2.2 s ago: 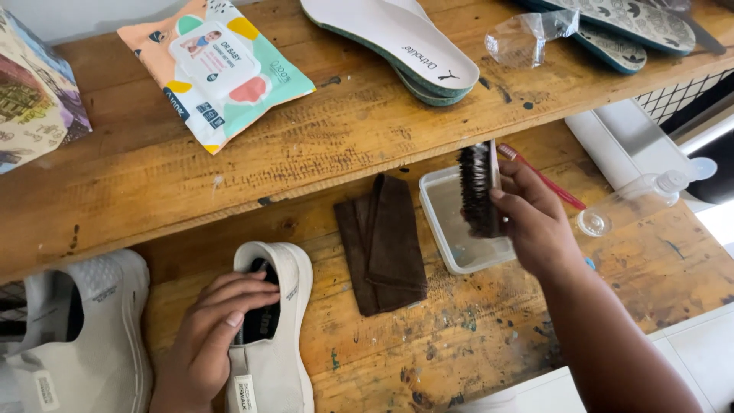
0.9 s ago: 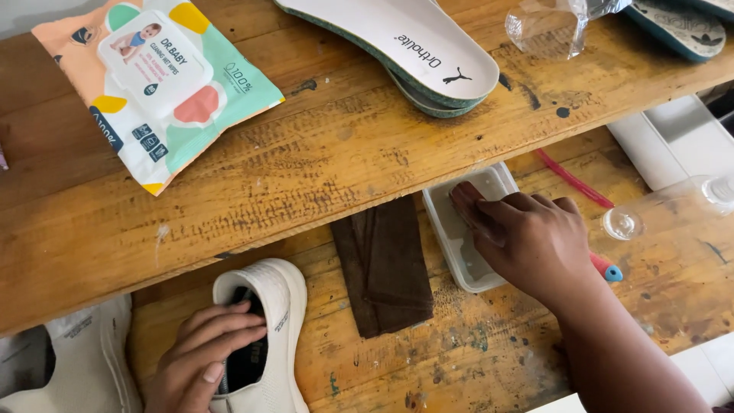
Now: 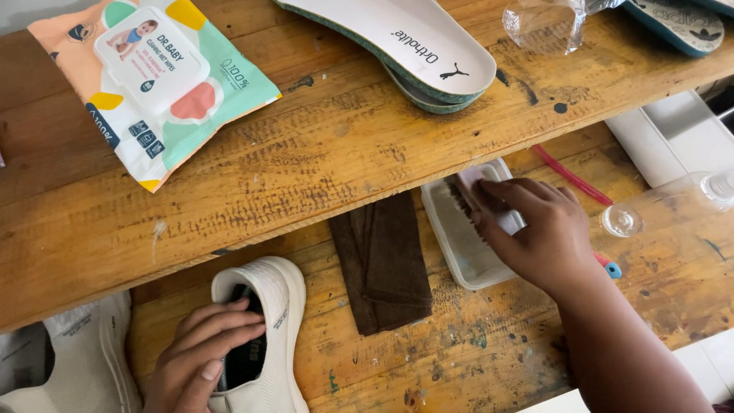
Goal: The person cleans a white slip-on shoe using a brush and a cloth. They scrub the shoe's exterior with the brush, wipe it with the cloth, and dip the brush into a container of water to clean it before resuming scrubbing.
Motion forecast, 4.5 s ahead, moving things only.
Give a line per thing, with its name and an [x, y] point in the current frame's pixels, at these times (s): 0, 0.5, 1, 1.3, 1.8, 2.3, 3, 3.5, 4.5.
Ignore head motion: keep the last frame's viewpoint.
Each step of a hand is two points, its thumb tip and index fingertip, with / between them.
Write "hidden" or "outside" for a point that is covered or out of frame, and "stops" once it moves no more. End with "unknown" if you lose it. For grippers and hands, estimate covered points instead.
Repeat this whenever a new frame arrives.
wooden shoe brush with dark bristles: [477, 200] [494, 188] [497, 185] stops
right hand: [481, 215]/[482, 188] [499, 199]/[518, 166] [500, 202]/[521, 174] stops

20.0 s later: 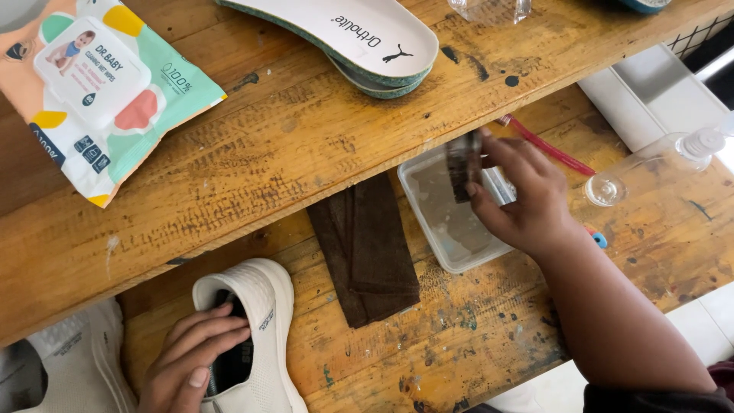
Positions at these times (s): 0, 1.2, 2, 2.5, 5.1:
left hand: [198, 368]/[248, 333] [198, 366]/[249, 334] [197, 368]/[247, 332] [198, 366]/[247, 332] outside

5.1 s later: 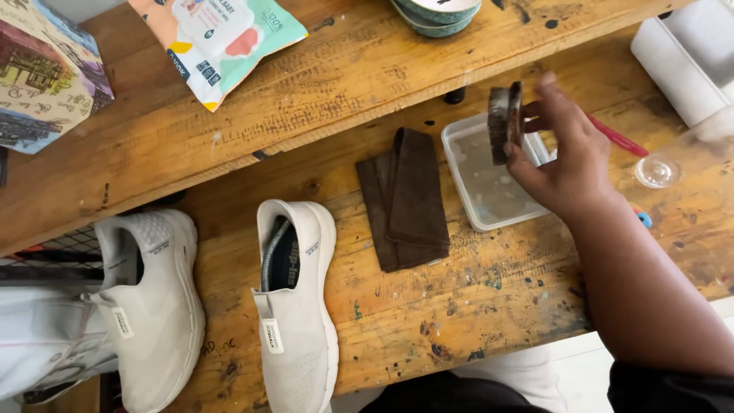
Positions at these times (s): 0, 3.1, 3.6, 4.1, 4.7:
right hand: [511, 146]/[545, 82] [510, 136]/[527, 97] [502, 147]/[534, 86] [500, 148]/[516, 100] [504, 144]/[525, 101]

